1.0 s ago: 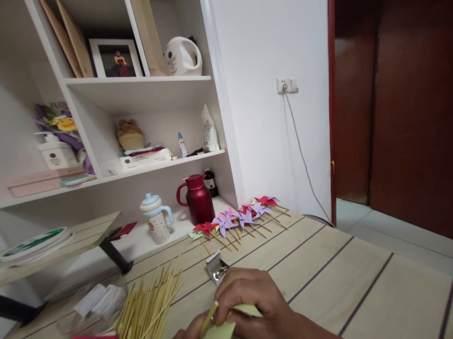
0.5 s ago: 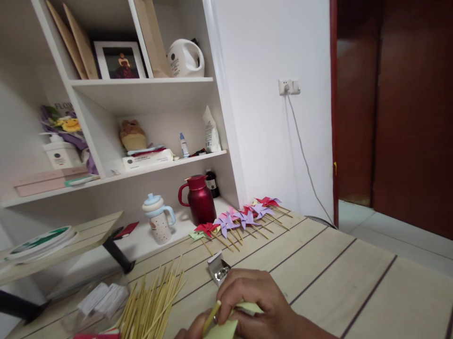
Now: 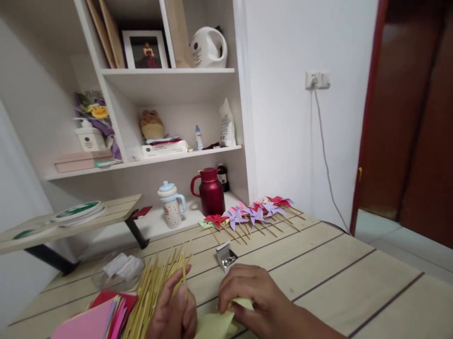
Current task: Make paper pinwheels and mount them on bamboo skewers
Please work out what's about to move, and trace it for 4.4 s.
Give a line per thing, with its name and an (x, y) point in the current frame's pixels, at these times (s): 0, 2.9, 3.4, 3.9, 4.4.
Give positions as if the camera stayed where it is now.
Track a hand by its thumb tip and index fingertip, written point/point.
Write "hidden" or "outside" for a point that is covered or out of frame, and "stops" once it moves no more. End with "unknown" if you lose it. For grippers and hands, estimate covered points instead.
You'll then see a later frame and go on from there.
yellow paper pinwheel: (223, 320) (224, 324) (217, 305) (219, 324) (218, 292)
bamboo skewer: (184, 275) hidden hidden hidden (169, 276)
right hand: (221, 304)/(221, 320) (225, 315)/(224, 333) (229, 289)/(222, 303) (226, 309)/(222, 323) (222, 299)/(223, 285)

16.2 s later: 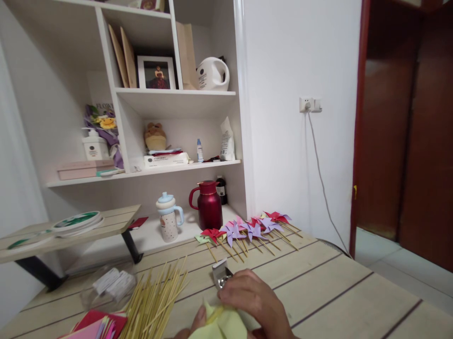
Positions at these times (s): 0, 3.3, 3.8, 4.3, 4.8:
yellow paper pinwheel: (221, 323) (223, 296) (193, 280) (173, 271) (175, 272)
right hand: (228, 326)/(222, 302) (234, 286)/(223, 270) (228, 287)/(223, 261) (213, 317)/(211, 324) outside

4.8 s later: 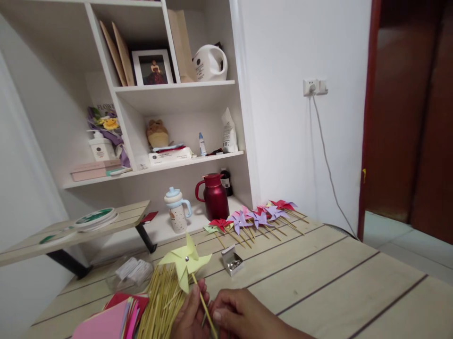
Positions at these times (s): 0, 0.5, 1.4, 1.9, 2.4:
yellow paper pinwheel: (187, 259) (191, 259) (177, 283) (186, 270) (205, 249)
bamboo skewer: (202, 300) (206, 302) (210, 290) (216, 298) (217, 288)
left hand: (201, 289)/(200, 284) (203, 287)/(206, 285) (207, 291)/(206, 286) (210, 290)/(210, 289) (223, 290)/(227, 290)
right hand: (214, 319)/(217, 327) (213, 332)/(217, 334) (224, 272)/(227, 294) (219, 298)/(229, 319) (216, 309)/(226, 315)

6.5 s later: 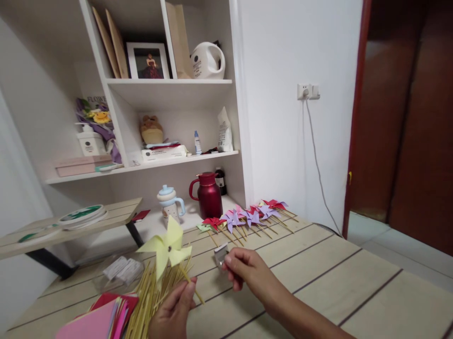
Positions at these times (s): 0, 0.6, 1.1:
yellow paper pinwheel: (168, 249) (173, 248) (187, 245)
bamboo skewer: (188, 279) (194, 280) (202, 282)
left hand: (195, 287)/(193, 285) (202, 283)/(203, 284) (209, 289)/(211, 294)
right hand: (223, 256)/(225, 272) (210, 310)/(211, 307) (211, 320)/(215, 315)

